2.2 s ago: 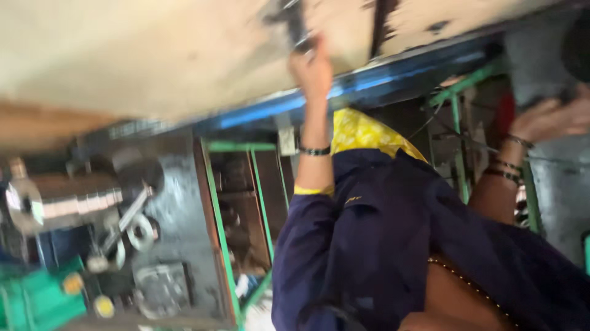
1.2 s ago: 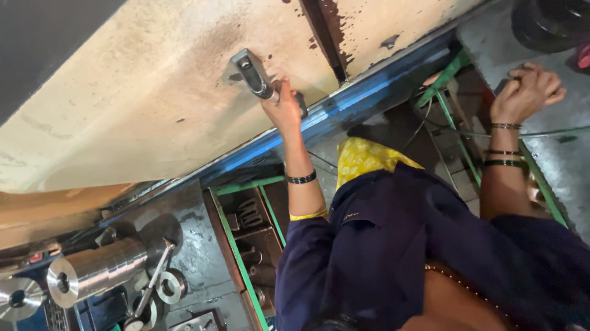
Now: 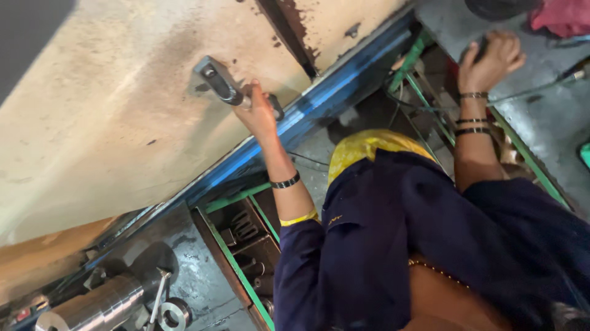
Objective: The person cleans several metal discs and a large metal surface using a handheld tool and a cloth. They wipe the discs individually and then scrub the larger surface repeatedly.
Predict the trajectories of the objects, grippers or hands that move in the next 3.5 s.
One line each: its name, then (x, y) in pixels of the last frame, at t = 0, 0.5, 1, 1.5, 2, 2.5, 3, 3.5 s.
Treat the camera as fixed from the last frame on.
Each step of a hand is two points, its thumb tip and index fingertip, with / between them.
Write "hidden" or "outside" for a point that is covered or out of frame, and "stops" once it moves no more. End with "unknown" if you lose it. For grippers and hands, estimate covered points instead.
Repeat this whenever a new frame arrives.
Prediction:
left hand: (254, 81)/(258, 90) (240, 87)/(245, 102) (242, 80)/(247, 96) (242, 70)/(247, 79) (227, 55)/(230, 71) (236, 55)/(239, 69) (247, 56)/(253, 73) (243, 56)/(250, 71)
right hand: (474, 38)/(494, 25) (546, 78)/(537, 92) (569, 99)/(561, 114) (534, 95)/(550, 98) (520, 80)/(545, 89) (524, 82)/(555, 86) (542, 83)/(585, 76) (543, 77)/outside

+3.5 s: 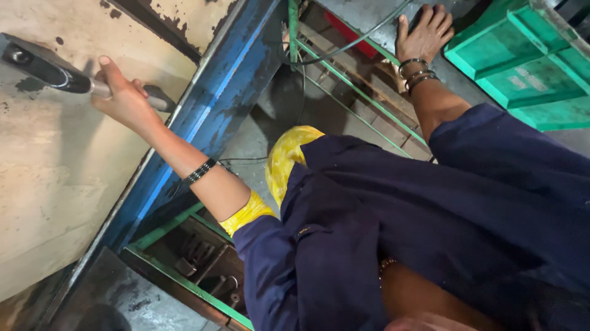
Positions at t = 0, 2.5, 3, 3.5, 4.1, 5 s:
left hand: (97, 51)/(116, 69) (112, 55)/(96, 61) (118, 44)/(109, 60) (108, 31)/(114, 53) (72, 47)/(118, 71) (66, 64)/(103, 59)

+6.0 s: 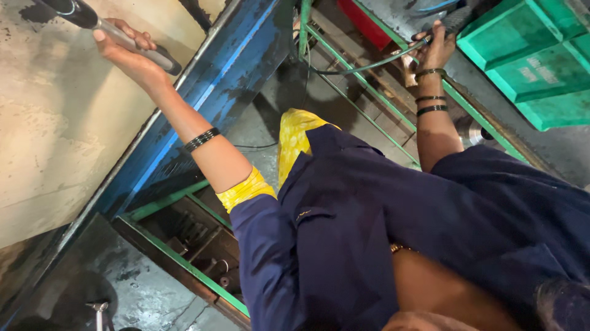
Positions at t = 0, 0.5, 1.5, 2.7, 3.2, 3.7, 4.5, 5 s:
black air blow gun with blue trigger: (456, 16) (457, 17) (462, 11) (443, 26) (447, 20) (450, 14) (443, 25) (437, 34)
left hand: (70, 17)/(105, 11) (77, 24)/(111, 18) (88, 31)/(122, 32) (86, 19)/(121, 28) (66, 15)/(109, 24) (75, 23)/(117, 33) (105, 58)/(133, 81) (152, 49)/(169, 74)

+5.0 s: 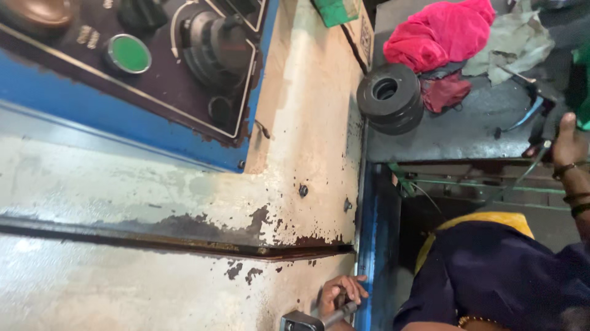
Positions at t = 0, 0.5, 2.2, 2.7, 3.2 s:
black air blow gun with blue trigger: (546, 113) (561, 95) hidden hidden hidden
left hand: (333, 289)/(349, 299) (320, 285)/(341, 289) (273, 325)/(298, 317) (281, 307)/(302, 295) (281, 299)/(302, 289)
right hand: (567, 112)/(544, 129) (569, 115)/(566, 114) unknown

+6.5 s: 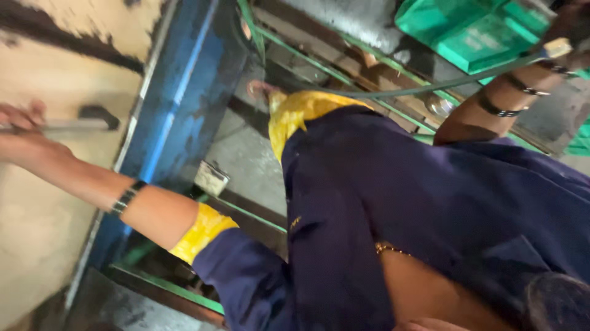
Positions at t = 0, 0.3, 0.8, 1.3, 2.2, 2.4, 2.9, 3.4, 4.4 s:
right hand: (570, 22)/(576, 4) outside outside outside outside outside outside outside outside

